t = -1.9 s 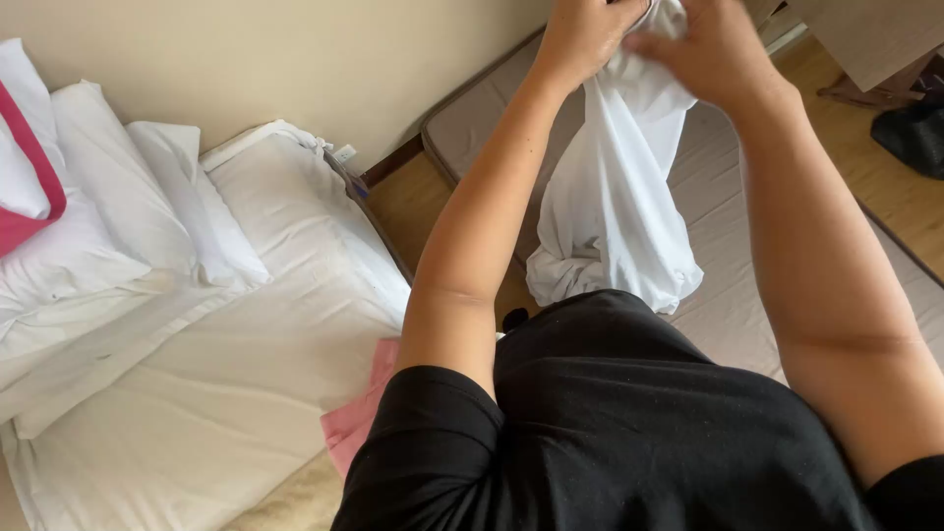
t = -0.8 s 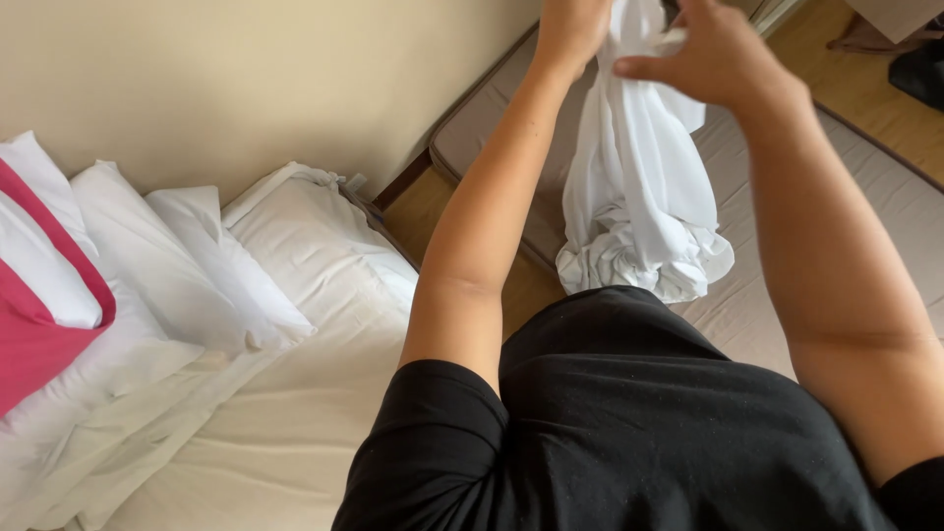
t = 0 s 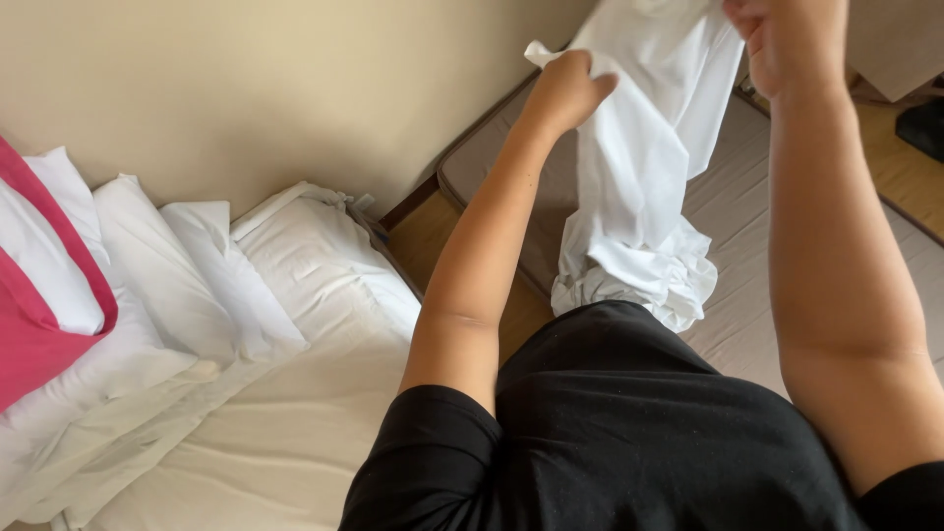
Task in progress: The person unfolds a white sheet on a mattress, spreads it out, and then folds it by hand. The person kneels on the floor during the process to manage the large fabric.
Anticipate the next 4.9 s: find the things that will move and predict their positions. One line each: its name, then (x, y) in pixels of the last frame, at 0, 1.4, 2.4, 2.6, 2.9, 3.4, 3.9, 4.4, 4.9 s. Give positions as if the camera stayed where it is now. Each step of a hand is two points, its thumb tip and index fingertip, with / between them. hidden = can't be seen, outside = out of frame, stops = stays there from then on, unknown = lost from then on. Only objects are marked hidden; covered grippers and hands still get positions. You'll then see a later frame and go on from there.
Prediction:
white bed sheet: (637, 177) (590, 213) (612, 236) (621, 238) (600, 219) (609, 226) (604, 211) (605, 204) (609, 230)
left hand: (608, 79)/(589, 83) (564, 78)/(565, 21) (594, 89)/(621, 38) (617, 66)/(615, 70) (563, 5)/outside (631, 73)/(613, 12) (579, 29)/(577, 27) (506, 78)/(499, 75) (606, 78)/(598, 80)
right hand: (746, 19)/outside (627, 73)/(650, 80) (618, 88)/(625, 98) (626, 48)/(629, 52) (598, 137)/(613, 122) (636, 65)/(626, 64) (615, 124)/(602, 128) (631, 60)/(634, 60) (604, 71)/(613, 87)

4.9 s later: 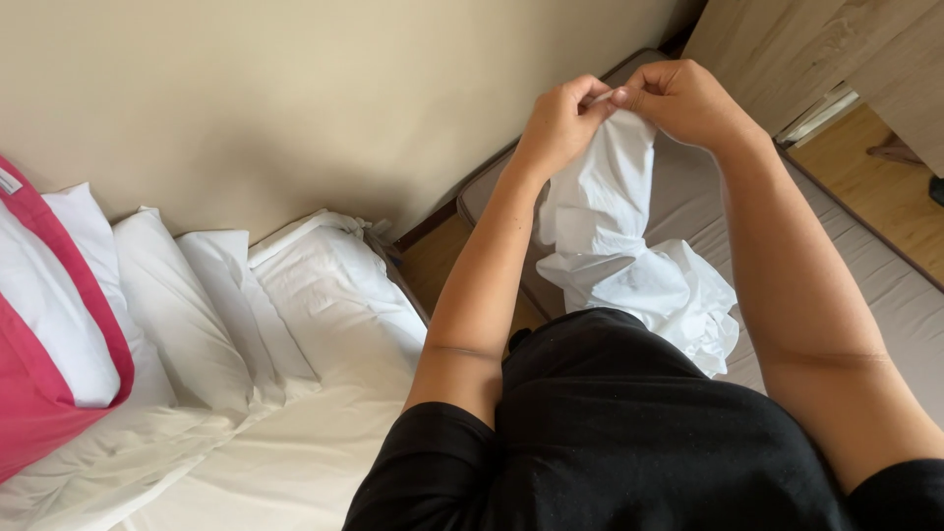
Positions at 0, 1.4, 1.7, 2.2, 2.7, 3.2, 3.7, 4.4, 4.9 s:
white bed sheet: (619, 251) (640, 239) (627, 219) (646, 232) (653, 248) (619, 218) (618, 221) (616, 229) (642, 232)
left hand: (620, 104)/(612, 106) (629, 72)/(629, 62) (542, 35)/(544, 30) (607, 109)/(612, 60) (662, 100)/(664, 103) (525, 76)/(531, 80) (562, 110)/(565, 53) (572, 58)/(585, 49) (620, 105)/(631, 60)
right hand: (618, 98)/(627, 113) (646, 116)/(666, 106) (683, 100)/(697, 102) (716, 72)/(725, 69) (679, 120)/(683, 120) (716, 75)/(708, 70) (667, 71)/(660, 66) (651, 143)/(652, 149) (705, 78)/(698, 78)

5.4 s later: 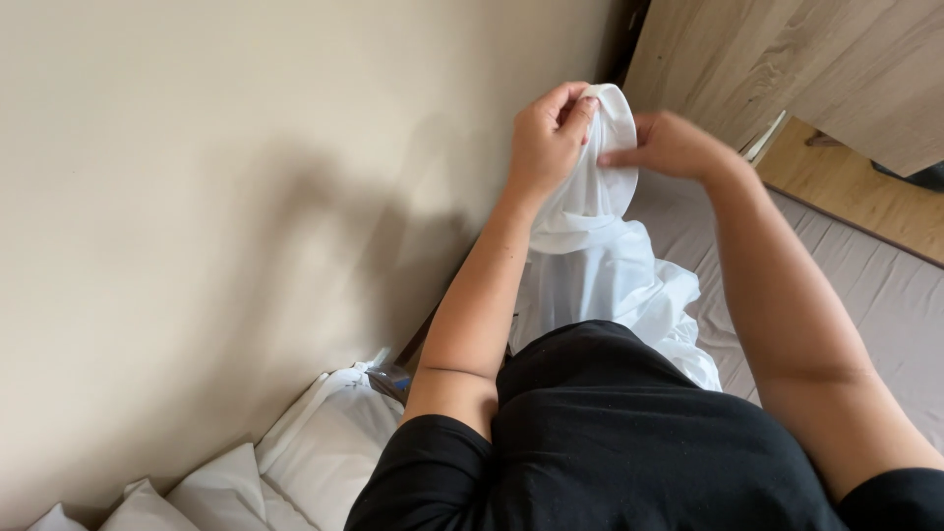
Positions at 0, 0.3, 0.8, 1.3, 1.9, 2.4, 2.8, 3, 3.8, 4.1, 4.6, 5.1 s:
white bed sheet: (593, 258) (593, 239) (626, 243) (629, 250) (620, 247) (671, 264) (676, 280) (668, 270) (688, 275) (677, 236) (632, 228) (601, 218)
left hand: (590, 104)/(597, 101) (572, 82)/(576, 85) (633, 127)/(645, 68) (638, 96)/(643, 83) (582, 86)/(586, 79) (721, 156)/(743, 96) (737, 142)/(747, 144) (749, 121)/(760, 120) (733, 163)/(736, 155) (736, 48)/(744, 39) (665, 117)/(667, 47) (558, 79)/(575, 71)
right hand: (604, 167)/(614, 153) (658, 137)/(651, 123) (699, 86)/(683, 73) (652, 129)/(671, 120) (703, 137)/(701, 119) (740, 135)/(733, 107) (715, 190)/(738, 174) (716, 197)/(725, 203) (739, 184)/(744, 162) (748, 180)/(754, 181) (713, 117)/(704, 89) (635, 218)/(648, 232)

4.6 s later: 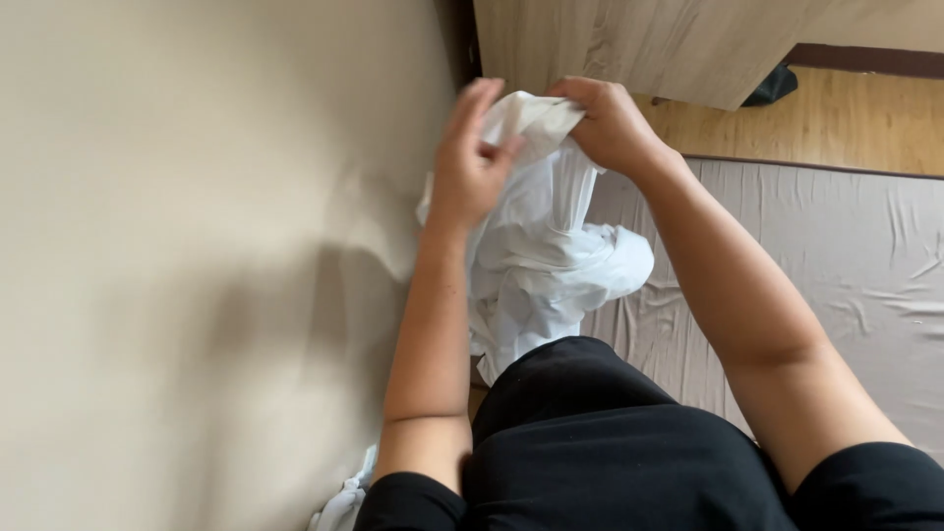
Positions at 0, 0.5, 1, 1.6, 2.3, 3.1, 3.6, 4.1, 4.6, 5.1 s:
white bed sheet: (538, 236) (510, 236) (506, 206) (512, 214) (535, 221) (533, 229) (519, 234) (518, 221) (516, 216) (531, 227)
left hand: (523, 138)/(498, 83) (420, 137)/(431, 126) (379, 113)/(381, 116) (430, 145)/(427, 148) (506, 136)/(510, 105) (507, 123)/(512, 90) (502, 109)/(505, 101) (519, 129)/(518, 127) (536, 132)/(534, 139) (529, 135)/(534, 91)
right hand: (562, 123)/(546, 104) (543, 225)/(559, 231) (592, 89)/(594, 90) (560, 112)/(561, 111) (522, 134)/(526, 134) (540, 136)/(545, 136) (543, 144)/(548, 137) (556, 116)/(558, 118) (546, 87)/(544, 87) (537, 117)/(538, 118)

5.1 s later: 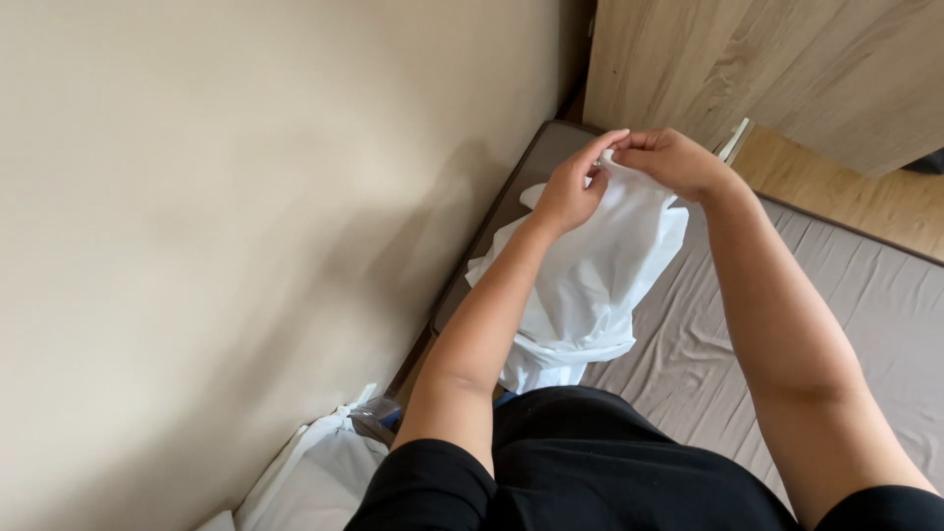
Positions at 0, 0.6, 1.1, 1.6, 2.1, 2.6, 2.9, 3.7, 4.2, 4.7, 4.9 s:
white bed sheet: (587, 273) (609, 267) (590, 289) (591, 293) (605, 290) (599, 284) (600, 288) (577, 271) (571, 270) (585, 235) (577, 228)
left hand: (607, 175)/(623, 131) (559, 234)/(560, 222) (620, 187)/(611, 196) (584, 245)/(584, 237) (576, 229)/(563, 230) (591, 202)/(582, 195) (582, 210)/(596, 188) (531, 182)/(530, 180) (551, 211)/(554, 205) (510, 187)/(511, 187) (510, 148)/(507, 140)
right hand: (620, 155)/(621, 157) (742, 151)/(734, 142) (617, 210)/(624, 149) (642, 193)/(634, 182) (711, 189)/(711, 186) (617, 191)/(622, 190) (620, 186)/(624, 182) (599, 185)/(604, 177) (580, 191)/(574, 189) (675, 114)/(674, 111) (682, 126)/(686, 128)

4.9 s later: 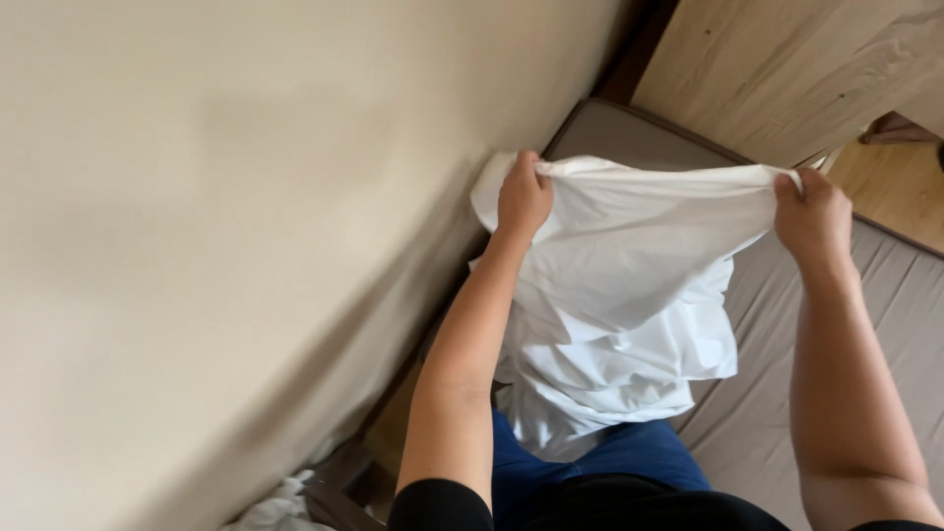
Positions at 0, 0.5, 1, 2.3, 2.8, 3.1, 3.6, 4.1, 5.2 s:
white bed sheet: (619, 295) (604, 288) (582, 284) (602, 293) (602, 300) (590, 298) (592, 285) (597, 269) (602, 267)
left hand: (542, 176)/(539, 166) (588, 142)/(588, 134) (566, 122)/(555, 97) (526, 170)/(529, 162) (493, 273)/(490, 276) (450, 259)/(448, 258) (514, 247)/(515, 241) (514, 258)/(512, 262) (511, 295)/(510, 292)
right hand: (787, 182)/(788, 182) (684, 187)/(693, 176) (603, 159)/(606, 166) (637, 133)/(668, 98) (548, 267)/(561, 261) (566, 269)/(581, 260) (536, 216)/(543, 235) (535, 193)/(539, 195) (522, 138)/(526, 125)

